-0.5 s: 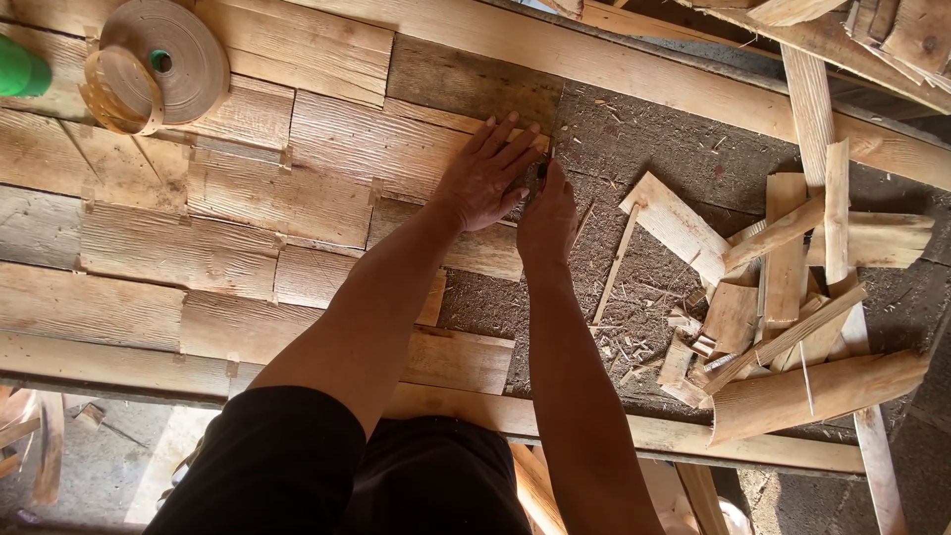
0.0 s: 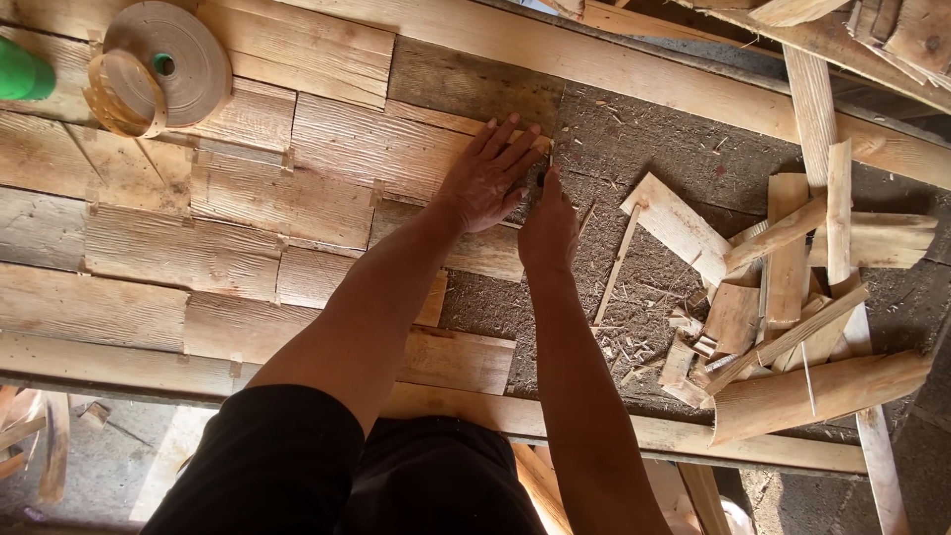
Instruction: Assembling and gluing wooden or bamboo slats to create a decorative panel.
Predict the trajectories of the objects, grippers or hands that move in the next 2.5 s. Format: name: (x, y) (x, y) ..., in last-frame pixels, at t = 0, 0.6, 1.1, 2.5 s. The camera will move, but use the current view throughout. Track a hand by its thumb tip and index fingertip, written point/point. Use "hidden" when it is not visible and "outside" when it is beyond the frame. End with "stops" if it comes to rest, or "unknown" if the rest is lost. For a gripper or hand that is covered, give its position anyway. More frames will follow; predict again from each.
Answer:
red utility knife: (545, 174) (548, 190) (550, 176) (587, 174)
right hand: (539, 200)/(555, 171) (548, 210)/(555, 181) (550, 193)/(562, 163) (584, 196)/(589, 160)

